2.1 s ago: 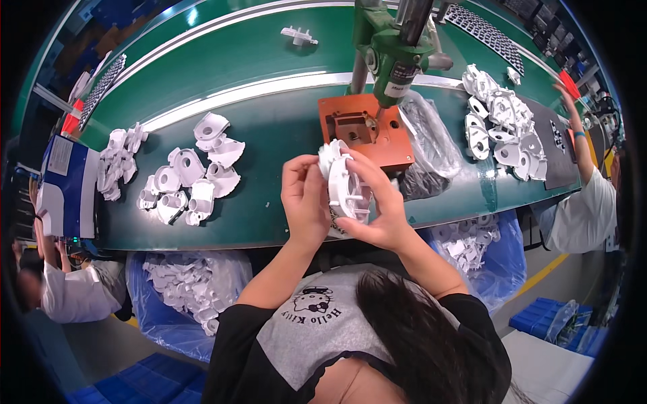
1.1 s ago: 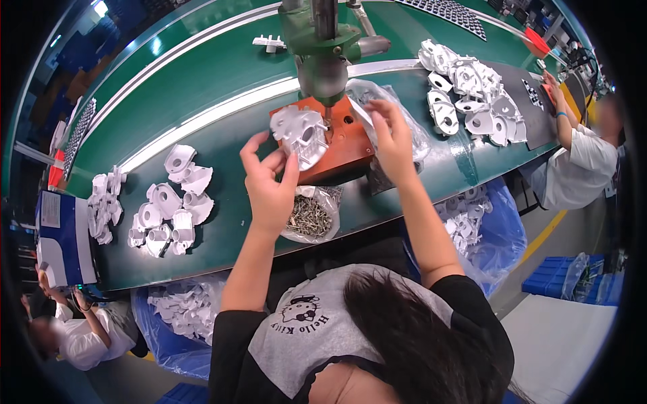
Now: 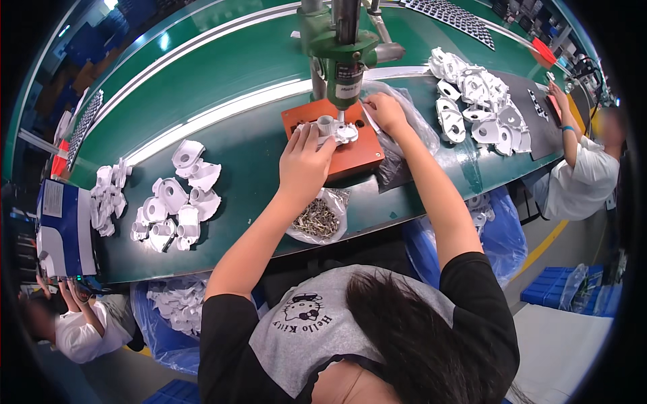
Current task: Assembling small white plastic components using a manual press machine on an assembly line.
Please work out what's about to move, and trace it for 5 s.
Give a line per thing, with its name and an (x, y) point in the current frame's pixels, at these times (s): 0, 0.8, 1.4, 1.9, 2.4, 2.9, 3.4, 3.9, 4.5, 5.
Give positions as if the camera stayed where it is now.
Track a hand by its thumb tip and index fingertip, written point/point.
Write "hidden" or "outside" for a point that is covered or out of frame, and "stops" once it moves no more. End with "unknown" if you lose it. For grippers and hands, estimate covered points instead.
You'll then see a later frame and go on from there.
white plastic housing assembly: (334, 131) (319, 133) (313, 138) (316, 138) (313, 138) (315, 139) (314, 138) (315, 139) (311, 136) (313, 130)
metal press lever: (379, 22) (379, 22) hidden hidden hidden hidden hidden hidden hidden (429, 65)
small metal pin: hidden hidden hidden hidden hidden (317, 199) (351, 123) (350, 122) hidden hidden
right hand: (365, 103)/(366, 101) (345, 125)/(346, 117) (345, 152)/(344, 145) (316, 213)/(310, 207) (318, 211)/(314, 207) (319, 204)/(319, 199) (356, 116)/(353, 102) (349, 119)/(335, 102) (356, 54)/(346, 50) (536, 74)/(511, 78)

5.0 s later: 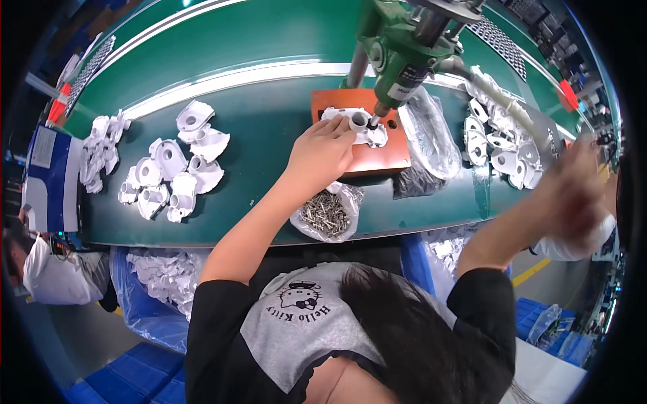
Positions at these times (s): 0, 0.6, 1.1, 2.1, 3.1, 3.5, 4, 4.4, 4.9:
white plastic housing assembly: (359, 126) (387, 134) (368, 20) (368, 20) (368, 20) (368, 20) (368, 20) hidden hidden
white plastic housing with socket: (194, 117) (194, 117) (194, 117) (347, 148) (377, 177) (366, 130) (358, 120) (358, 122) (363, 124)
white plastic cover with hole: hidden hidden hidden (491, 142) (386, 187) (371, 134) (366, 127) (367, 130) (377, 132)
metal press lever: (502, 100) (469, 38) (452, 35) stops
left hand: (350, 145)/(350, 136) (358, 127)/(354, 102) (282, 69)/(266, 52) (339, 143)/(336, 139) (354, 195)/(373, 173) (345, 140)/(354, 124) (342, 137)/(348, 128) (346, 137)/(350, 128) (355, 141)/(360, 133)
right hand: (585, 143)/(561, 136) outside (477, 135)/(489, 126) (507, 142)/(491, 140) (410, 156)/(385, 177) (411, 131)/(410, 125) (414, 155)/(402, 140) (416, 147)/(405, 129) (418, 123)/(416, 116)

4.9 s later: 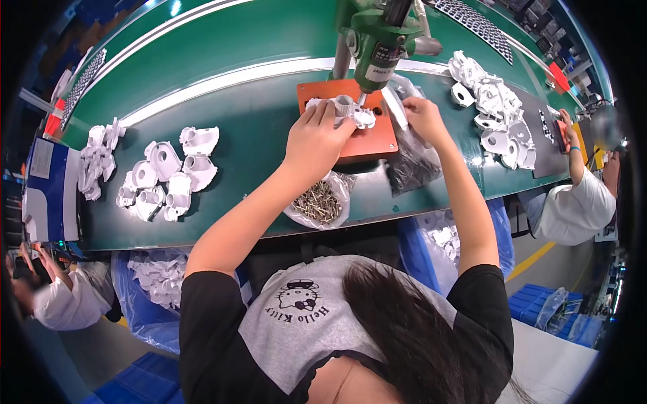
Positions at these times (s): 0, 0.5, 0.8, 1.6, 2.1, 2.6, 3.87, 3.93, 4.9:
white plastic housing with socket: (346, 112) (346, 115) (345, 114) (346, 115) (346, 114) (345, 114) (344, 114) (344, 114) (325, 114)
white plastic cover with hole: (360, 118) (359, 121) (356, 122) (360, 123) (361, 123) (359, 122) (359, 124) (359, 124) (339, 120)
metal press lever: (421, 18) (421, 18) hidden hidden hidden hidden hidden hidden (399, 11)
small black plastic insert: hidden (399, 93) (355, 109) (343, 114) stops
small metal pin: hidden hidden hidden hidden hidden (357, 142) (362, 106) (361, 106) hidden
left hand: (340, 129)/(343, 120) (345, 138)/(342, 127) (348, 140)/(342, 127) (336, 133)/(341, 123) (335, 132)/(341, 122) (336, 133)/(341, 120) (336, 132)/(341, 123) (335, 132)/(340, 122) (322, 132)/(327, 120)
right hand: (403, 111)/(400, 104) (406, 97)/(409, 91) (367, 113)/(369, 111) (323, 201)/(318, 191) (319, 199)/(315, 192) (365, 143)/(360, 138) (361, 105)/(367, 103) (362, 105)/(367, 103) outside

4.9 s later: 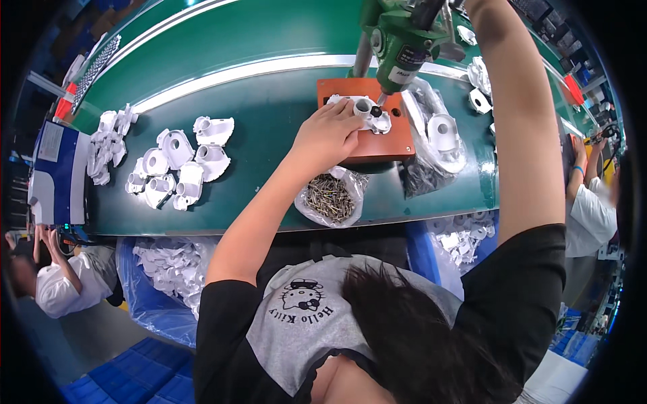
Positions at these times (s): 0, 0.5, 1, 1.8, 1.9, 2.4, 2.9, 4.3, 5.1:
white plastic housing with socket: (364, 113) (365, 118) (359, 101) (380, 103) (383, 102) (329, 19) (329, 19) (329, 19) hidden
white plastic housing with socket: (213, 130) (213, 130) (213, 130) (213, 130) (213, 130) (213, 130) (302, 111) (397, 123) (398, 119)
white plastic cover with hole: (443, 134) (443, 134) (443, 134) (443, 134) (443, 134) (443, 134) (443, 134) (450, 145) (475, 131)
white plastic cover with hole: (378, 122) (386, 129) (362, 108) (374, 108) (377, 108) (322, 21) (322, 21) hidden hidden
white plastic cover with hole: (479, 101) (479, 101) (488, 109) (494, 115) (500, 116) (494, 153) (413, 158) (378, 126) (388, 124)
metal press lever: (448, 20) (500, 145) (466, 27) hidden hidden hidden (478, 38) stops
left hand: (359, 131)/(365, 120) (367, 138)/(373, 122) (363, 105)/(357, 87) (369, 89)/(362, 88) (371, 92)/(361, 87) (281, 72)/(265, 67) (287, 122)/(282, 102) (369, 132)/(370, 124) (377, 134)/(377, 122)
right hand: outside (500, 271)/(491, 261) (482, 45)/(483, 36) (499, 124)/(502, 116) (504, 126)/(509, 117) (516, 144)/(501, 133) (417, 170)/(430, 119) (462, 135)/(466, 126) (435, 123)/(435, 120)

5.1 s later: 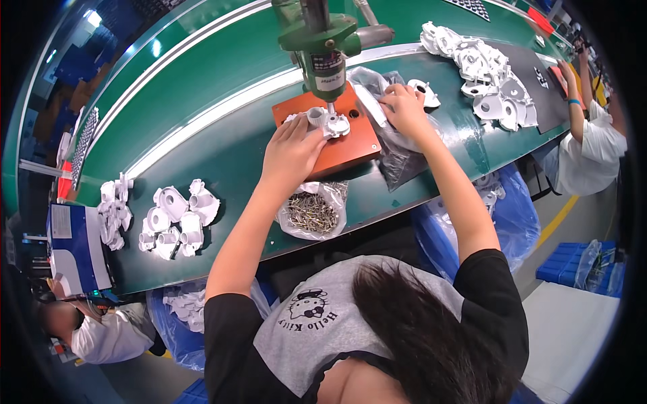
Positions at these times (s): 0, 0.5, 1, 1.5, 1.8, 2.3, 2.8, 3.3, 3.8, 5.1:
white plastic housing with socket: (323, 123) (321, 127) (313, 128) (306, 129) (307, 129) (308, 130) stops
white plastic cover with hole: (336, 126) (336, 130) (333, 131) (328, 133) (330, 134) (330, 133) (333, 132) (331, 132) (332, 133) (326, 135)
small black plastic insert: hidden hidden (370, 88) (331, 119) (330, 119) (328, 122) stops
small metal pin: hidden hidden hidden hidden hidden hidden hidden (336, 164) (343, 111) (336, 115)
right hand: (382, 104)/(382, 101) (384, 103)/(381, 99) (378, 88)/(377, 86) (348, 123)/(340, 114) (346, 121)/(340, 113) (349, 124)/(344, 115) (326, 204)/(319, 200) (346, 160)/(340, 154) (345, 111)/(347, 107) (352, 138)/(340, 121)

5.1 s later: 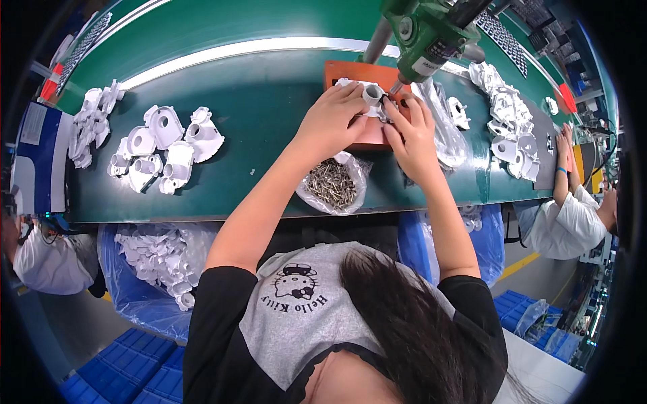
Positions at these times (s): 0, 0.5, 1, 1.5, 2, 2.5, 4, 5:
white plastic housing with socket: (372, 100) (376, 101) (373, 101) (366, 99) (333, 72) outside stops
white plastic housing with socket: (203, 135) (203, 135) (203, 135) (203, 135) (203, 135) (203, 135) (355, 140) (363, 100)
white plastic cover with hole: (458, 113) (458, 113) (458, 113) (458, 113) (458, 114) (458, 119) (381, 156) (379, 108)
white plastic cover with hole: (379, 111) (389, 112) (381, 114) (368, 106) (332, 76) (278, 1) stops
metal press lever: hidden hidden (504, 115) (477, 22) hidden hidden (462, 25) (462, 25)
left hand: (364, 116)/(361, 108) (364, 117)/(362, 109) (360, 118)/(363, 109) (357, 95)/(361, 76) (319, 64)/(320, 67) (217, 103)/(202, 93) (351, 163)/(345, 119) (366, 117)/(363, 107)
right hand: (393, 124)/(388, 103) outside (546, 225)/(534, 214) (549, 10)/outside (453, 121)/(462, 110) (450, 121)/(463, 118) (373, 184)/(400, 119) (430, 113)/(432, 106)

